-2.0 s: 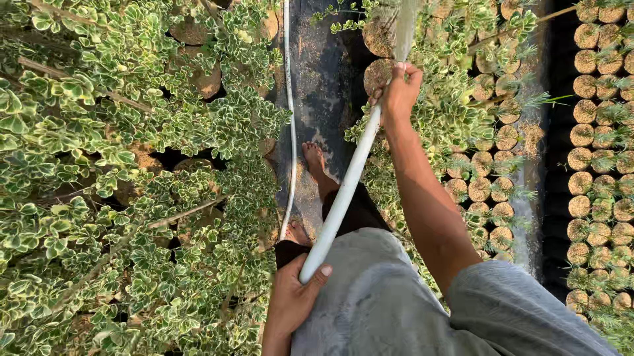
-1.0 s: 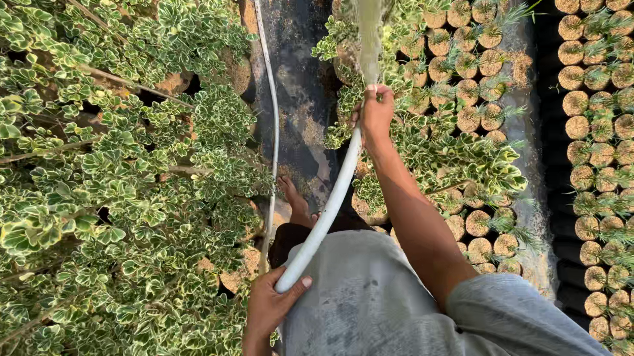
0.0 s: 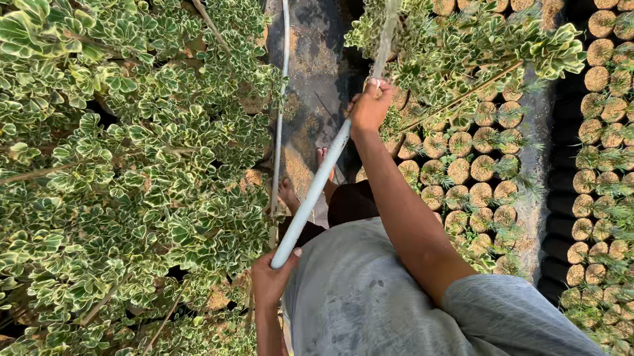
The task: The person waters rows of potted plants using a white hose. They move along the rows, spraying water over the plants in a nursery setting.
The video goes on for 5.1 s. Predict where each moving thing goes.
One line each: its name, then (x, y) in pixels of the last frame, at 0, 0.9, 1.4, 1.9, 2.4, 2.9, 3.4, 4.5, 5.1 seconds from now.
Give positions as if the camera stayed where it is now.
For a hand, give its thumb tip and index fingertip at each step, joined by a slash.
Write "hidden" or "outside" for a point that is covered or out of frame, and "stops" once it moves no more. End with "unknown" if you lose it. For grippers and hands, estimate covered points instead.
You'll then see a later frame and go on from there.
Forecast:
white garden hose: (317, 186) (344, 225) (379, 237) (476, 249) (508, 207) (522, 155) (532, 168) (501, 289) (496, 295)
left hand: (299, 253)/(291, 257) (312, 285)/(302, 285) (340, 295)/(331, 289) (441, 310)/(412, 292) (471, 253)/(439, 245) (481, 201)/(444, 204) (487, 212)/(448, 214) (451, 319)/(422, 299) (441, 325)/(420, 305)
right hand: (375, 70)/(375, 77) (385, 126)/(385, 130) (412, 144)/(409, 143) (525, 134)/(523, 134) (561, 90)/(557, 91) (594, 12)/(587, 16) (605, 49)/(601, 50) (559, 200)/(557, 203) (553, 208)/(551, 210)

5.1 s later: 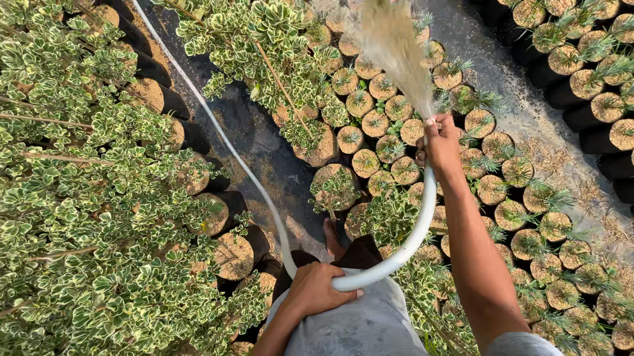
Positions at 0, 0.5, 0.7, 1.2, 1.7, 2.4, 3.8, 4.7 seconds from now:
white garden hose: (414, 239) (403, 221) (405, 225) (411, 258) (426, 320) outside (502, 341) (465, 333)
left hand: (360, 299)/(343, 288) (357, 281)/(342, 276) (356, 287)/(343, 281) (354, 315)/(342, 309) outside/(350, 352) outside outside outside/(384, 349)
right hand: (429, 121)/(430, 124) (409, 91)/(410, 93) (407, 100)/(408, 102) (410, 136)/(410, 137) (428, 193)/(429, 193) (496, 261)/(499, 259) (504, 207)/(503, 209) (491, 207)/(491, 209)

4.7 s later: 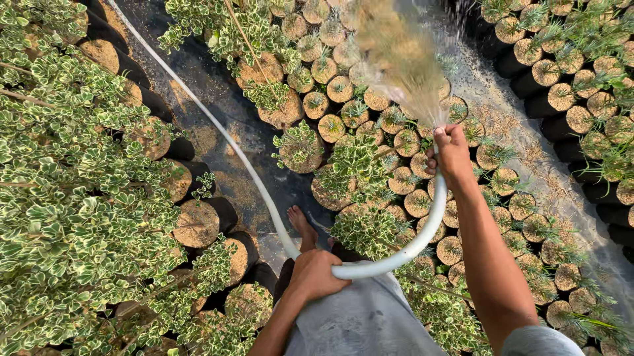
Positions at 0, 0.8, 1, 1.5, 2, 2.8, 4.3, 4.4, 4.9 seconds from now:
white garden hose: (416, 246) (421, 269) (414, 258) (365, 198) (297, 123) (268, 62) (295, 74) (299, 71) (302, 67)
left hand: (349, 281)/(342, 272) (352, 292)/(340, 284) (341, 286)/(333, 278) (293, 230)/(279, 226) (222, 160)/(211, 161) (190, 66)/(178, 71) (225, 66)/(215, 63) (229, 63)/(217, 61) (231, 68)/(217, 63)
right hand: (438, 130)/(439, 133) (444, 166)/(446, 170) (436, 150)/(437, 154) (395, 79)/(396, 83) (327, 25)/(329, 26) outside/(314, 3) (389, 23)/(387, 25) (391, 18)/(387, 20) (386, 10)/(384, 12)

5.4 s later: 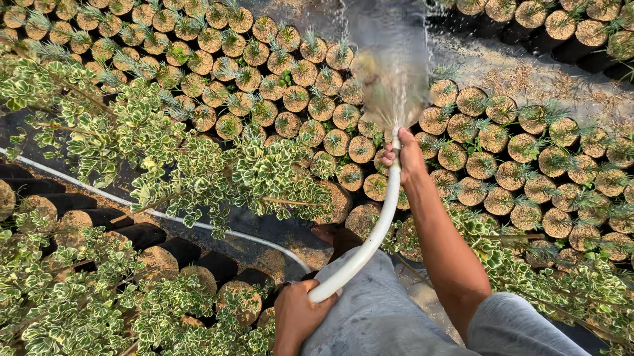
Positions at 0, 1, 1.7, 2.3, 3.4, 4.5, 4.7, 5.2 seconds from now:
white garden hose: (374, 241) (392, 298) (448, 352) (456, 331) (514, 329) (492, 295) (483, 289) (457, 287)
left hand: (339, 295)/(324, 292) (349, 349)/(331, 342) outside outside outside/(415, 349) (428, 349)/(412, 344) (424, 350)/(409, 347) outside/(401, 355)
right hand: (402, 126)/(396, 131) (448, 170)/(444, 169) (523, 234)/(519, 232) (527, 218)/(521, 215) (594, 236)/(585, 233) (534, 181)/(528, 179) (514, 173)/(510, 172) (467, 162)/(463, 162)

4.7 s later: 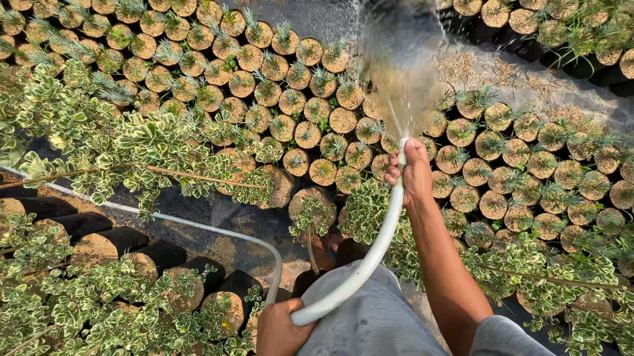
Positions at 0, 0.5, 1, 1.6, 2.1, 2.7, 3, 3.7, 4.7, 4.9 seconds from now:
white garden hose: (375, 255) (351, 254) (333, 255) (333, 260) (318, 262) (318, 259) (332, 259) (372, 279) (401, 298) (434, 294)
left hand: (317, 316)/(305, 314) (309, 323)/(297, 323) (306, 341)/(297, 337) (312, 343)/(300, 343) (309, 334)/(297, 333) (313, 328)/(300, 330) (316, 333)/(305, 338) (329, 349)/(316, 350) outside outside
right hand: (411, 143)/(408, 143) (366, 133)/(362, 133) (324, 139)/(322, 141) (324, 147)/(319, 150) (297, 146)/(295, 150) (298, 144)/(297, 147) (323, 151)/(318, 152) (384, 175)/(378, 178) (414, 179)/(413, 182) (437, 172)/(436, 172)

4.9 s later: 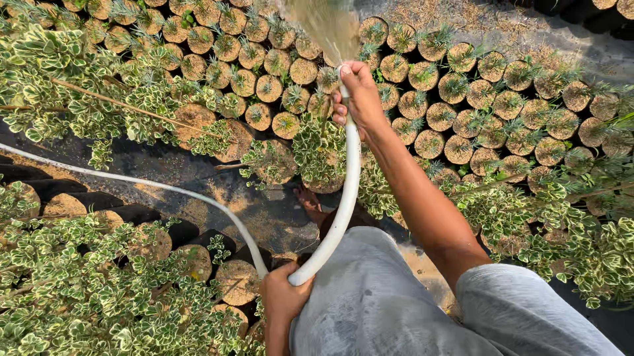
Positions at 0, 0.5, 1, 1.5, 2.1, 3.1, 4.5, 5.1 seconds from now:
white garden hose: (349, 198) (387, 191) (378, 155) (385, 177) (404, 214) (370, 191) (341, 169) (376, 194)
left hand: (312, 272)/(302, 272) (351, 268)/(341, 267) (351, 245)/(338, 241) (340, 251)/(331, 259) (336, 272)/(322, 277) (310, 247)/(301, 243) (277, 215)/(264, 214) (303, 231)/(291, 228)
right hand: (342, 69)/(343, 71) (365, 47)/(360, 47) (350, 5)/(346, 8) (385, 34)/(380, 37) (435, 98)/(429, 101) (401, 78)/(397, 79) (395, 61)/(392, 63) (437, 96)/(433, 96)

